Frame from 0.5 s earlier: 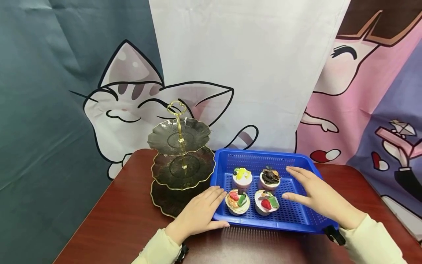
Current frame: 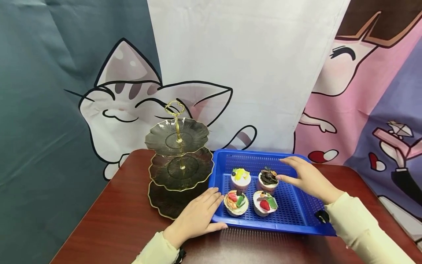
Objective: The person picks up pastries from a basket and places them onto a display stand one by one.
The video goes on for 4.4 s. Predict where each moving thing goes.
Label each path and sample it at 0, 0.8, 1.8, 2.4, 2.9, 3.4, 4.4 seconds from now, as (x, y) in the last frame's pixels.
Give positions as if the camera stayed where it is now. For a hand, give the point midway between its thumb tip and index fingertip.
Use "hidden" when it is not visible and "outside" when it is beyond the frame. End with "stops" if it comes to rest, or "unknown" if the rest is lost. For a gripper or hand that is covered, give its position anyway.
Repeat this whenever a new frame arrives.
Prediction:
chocolate-topped pastry: (268, 180) (268, 180) (268, 180) (269, 179) (270, 177) (270, 169) (259, 153)
right hand: (279, 170) (270, 176) (268, 180) (268, 180) (270, 177) (272, 170) (262, 152)

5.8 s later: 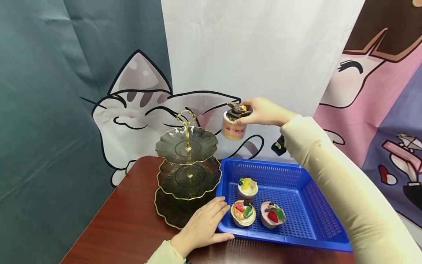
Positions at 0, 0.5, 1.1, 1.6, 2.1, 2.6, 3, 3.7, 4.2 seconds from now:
chocolate-topped pastry: (235, 122) (217, 117) (201, 122) (196, 124) (191, 126) stops
right hand: (238, 118) (219, 115) (201, 119) (195, 121) (191, 122) (191, 124) (189, 125) (192, 122) (205, 116)

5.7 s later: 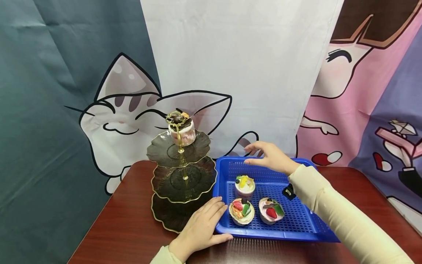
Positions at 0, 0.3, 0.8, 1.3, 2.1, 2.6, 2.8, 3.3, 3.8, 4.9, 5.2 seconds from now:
yellow fruit-topped pastry: (245, 187) (245, 187) (245, 187) (245, 187) (245, 187) (245, 186) (245, 186) (247, 186) (249, 181) (251, 171) (250, 170)
right hand: (244, 157) (246, 164) (250, 175) (248, 184) (246, 186) (246, 187) (246, 187) (248, 186) (250, 180) (254, 170) (253, 168)

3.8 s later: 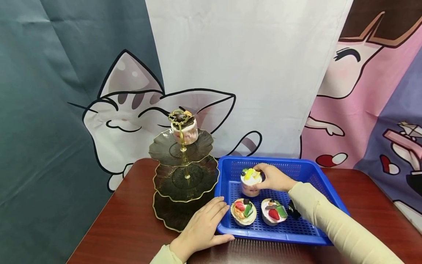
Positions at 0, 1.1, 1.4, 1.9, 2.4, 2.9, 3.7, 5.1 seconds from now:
yellow fruit-topped pastry: (251, 182) (254, 172) (254, 170) (254, 167) (252, 165) (248, 160) (240, 144) (209, 129)
right hand: (253, 181) (257, 171) (256, 169) (256, 165) (254, 162) (250, 157) (243, 140) (212, 125)

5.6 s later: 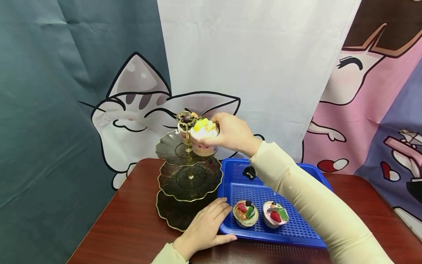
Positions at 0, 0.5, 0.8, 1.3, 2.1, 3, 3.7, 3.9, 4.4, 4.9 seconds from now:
yellow fruit-topped pastry: (204, 137) (200, 140) stops
right hand: (205, 134) (201, 138) (200, 138) (199, 139) (199, 140) (209, 136) (226, 143) (228, 149) (234, 161) (240, 170)

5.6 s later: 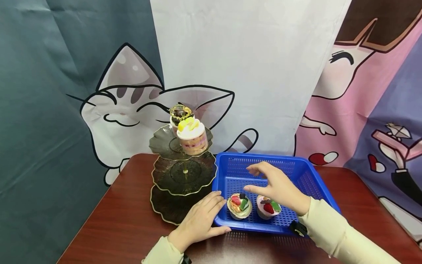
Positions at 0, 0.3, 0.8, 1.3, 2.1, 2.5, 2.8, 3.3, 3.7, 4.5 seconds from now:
pink strawberry-topped pastry: (268, 208) (268, 208) (268, 208) (268, 208) (268, 208) (268, 208) (269, 206) (269, 206) (269, 206) (271, 198)
right hand: (245, 179) (252, 185) (262, 194) (270, 199) (268, 205) (268, 207) (268, 209) (268, 209) (268, 208) (269, 200)

